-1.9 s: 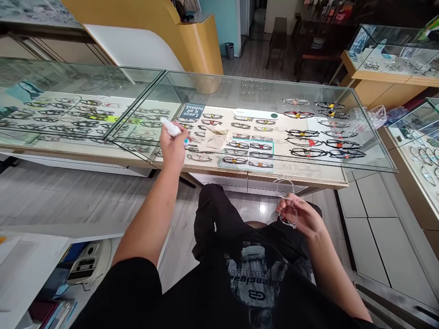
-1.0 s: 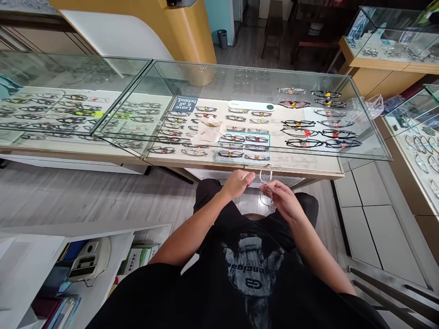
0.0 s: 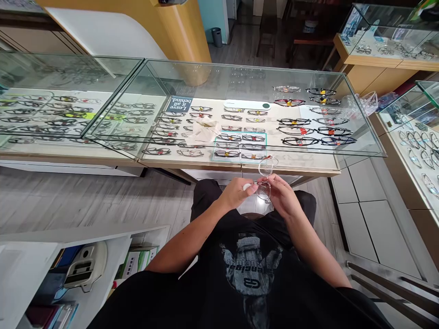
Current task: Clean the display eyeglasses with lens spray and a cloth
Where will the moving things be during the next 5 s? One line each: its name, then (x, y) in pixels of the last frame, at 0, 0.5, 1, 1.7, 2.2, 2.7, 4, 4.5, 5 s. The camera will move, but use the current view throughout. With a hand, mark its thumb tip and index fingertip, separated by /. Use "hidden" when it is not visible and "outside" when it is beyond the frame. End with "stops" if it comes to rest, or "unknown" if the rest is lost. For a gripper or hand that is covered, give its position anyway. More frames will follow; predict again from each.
white lens spray bottle: (247, 187) (242, 173) (245, 174) (239, 181) (154, 109) (172, 109) stops
cream cleaning cloth: (204, 132) (204, 132) (204, 132) (204, 132) (204, 132) (204, 132) (206, 136) (231, 184) (219, 173)
left hand: (258, 184)/(246, 193) (257, 178)/(242, 168) (260, 182)/(245, 170) (255, 195)/(237, 174) (170, 112)/(160, 111) (182, 110)/(175, 110) (200, 132)/(201, 138) (227, 156)/(213, 163) (226, 159)/(210, 165)
right hand: (269, 178)/(269, 182) (268, 182)/(265, 185) (264, 184)/(261, 186) (269, 177)/(266, 178) (274, 179)/(271, 180) (276, 179)/(273, 180) (275, 180)/(273, 181) (274, 180)/(270, 182) (270, 182)/(267, 184)

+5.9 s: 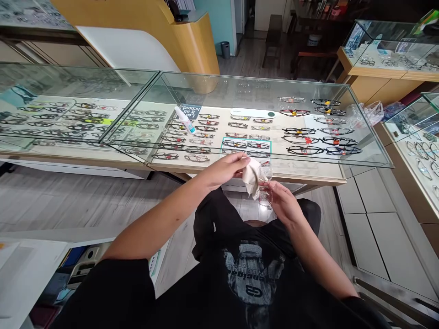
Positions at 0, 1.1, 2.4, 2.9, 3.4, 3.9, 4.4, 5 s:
clear-framed eyeglasses with orange tag: (265, 184) (260, 186) (261, 190) (264, 189) (262, 192) (265, 189) (261, 192) (261, 192)
cream cleaning cloth: (252, 176) (258, 177) (258, 176) (259, 175) (260, 177) stops
left hand: (255, 160)/(247, 167) (264, 170)/(258, 173) (262, 173)/(261, 176) (262, 170)/(260, 175) (267, 175)/(264, 179) (259, 169)/(260, 179) (266, 168)/(263, 178) (267, 171)/(263, 177)
right hand: (270, 183)/(267, 187) (264, 183)/(262, 185) (263, 187)/(260, 190) (266, 185)/(262, 189) (264, 191)/(260, 193) (268, 188)/(264, 192) (264, 190)/(260, 191) (264, 190)/(261, 191)

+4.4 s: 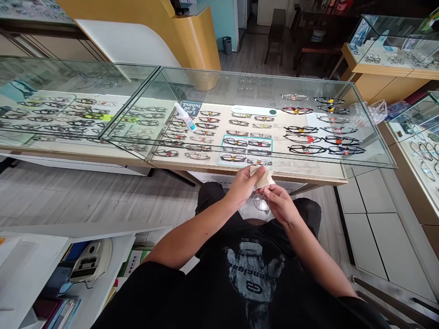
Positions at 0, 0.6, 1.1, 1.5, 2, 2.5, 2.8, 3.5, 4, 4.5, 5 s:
clear-framed eyeglasses with orange tag: (262, 191) (262, 192) (265, 191) (268, 189) (267, 188) (264, 186) (265, 188) (264, 190) (270, 187) (272, 174) (275, 171)
cream cleaning cloth: (262, 176) (261, 177) (263, 177) (264, 173) (265, 173) (264, 172) (266, 171) (265, 172) (254, 172) (267, 185) (268, 185)
left hand: (267, 167)/(263, 177) (269, 170)/(264, 176) (271, 178)/(266, 174) (266, 174)/(264, 173) (264, 168)/(264, 172) (264, 162)/(264, 171) (271, 175)/(268, 167) (271, 171)/(266, 169) (248, 158)/(251, 162) (270, 179)/(273, 180) (277, 186)/(277, 178)
right hand: (265, 190)/(261, 190) (265, 189)/(261, 190) (267, 188)/(264, 190) (271, 185)/(268, 189) (270, 184)/(267, 187) (268, 184)/(264, 186) (268, 183)/(266, 186) (267, 184)/(263, 185) (279, 182)/(274, 186) (279, 172)/(274, 174) (279, 172)/(275, 174)

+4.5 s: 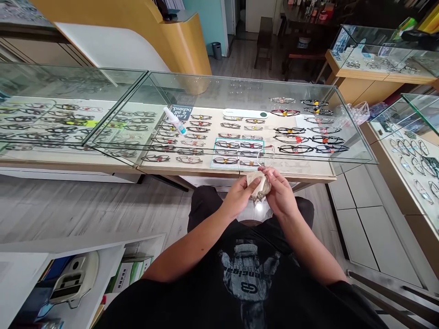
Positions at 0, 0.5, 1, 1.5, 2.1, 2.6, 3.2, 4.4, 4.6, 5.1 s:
left hand: (260, 178)/(264, 179) (268, 185)/(267, 178) (261, 178)/(263, 185) (263, 179)/(265, 184) (264, 179)/(266, 178) (269, 185)/(267, 179) (267, 181)/(267, 182) (263, 178)/(265, 183) (267, 180)/(265, 182) (264, 176)/(263, 179)

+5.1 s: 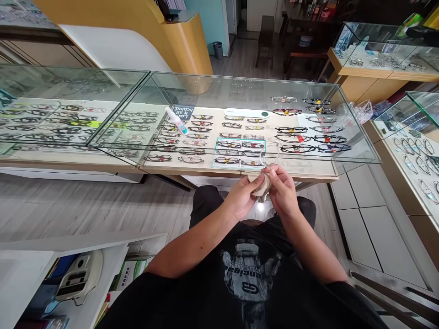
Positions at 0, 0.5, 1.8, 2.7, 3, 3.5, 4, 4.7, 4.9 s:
clear-framed eyeglasses with orange tag: (266, 168) (275, 164) (287, 169) (267, 177) (264, 173) (273, 165) (270, 170) (270, 166) (274, 163)
cream cleaning cloth: (261, 185) (263, 183) hidden (222, 134) stops
right hand: (271, 170)/(268, 174) (279, 164)/(276, 169) (290, 169)/(291, 173) (273, 178)/(274, 181) (272, 176)/(271, 179) (282, 170)/(281, 169) (276, 172)/(276, 176) (274, 170)/(273, 168) (274, 171)/(274, 166)

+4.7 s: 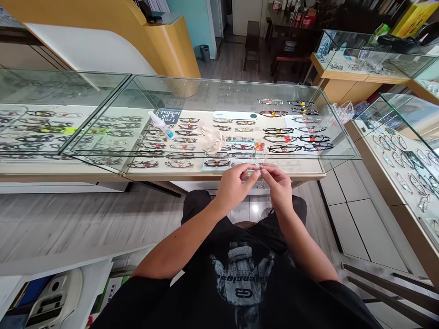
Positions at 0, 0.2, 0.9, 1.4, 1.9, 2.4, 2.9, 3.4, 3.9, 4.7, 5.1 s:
clear-framed eyeglasses with orange tag: (259, 167) (262, 164) (285, 111) (280, 113) (275, 111) (278, 114) (283, 112) (294, 69) (258, 37) hidden hidden
left hand: (259, 172)/(258, 174) (265, 169)/(262, 172) (273, 116)/(273, 115) (275, 121)/(274, 120) (272, 111)/(271, 109) (273, 118)/(272, 115) (278, 117)/(276, 117) (309, 60)/(287, 79) (262, 5)/(250, 54) unknown
right hand: (262, 171)/(261, 169) (263, 172)/(262, 167) (290, 170)/(286, 172) (296, 172)/(293, 176) (296, 172)/(293, 175) (299, 173)/(296, 177) (303, 165)/(299, 169) (300, 114)/(292, 102) (300, 92)/(271, 75) unknown

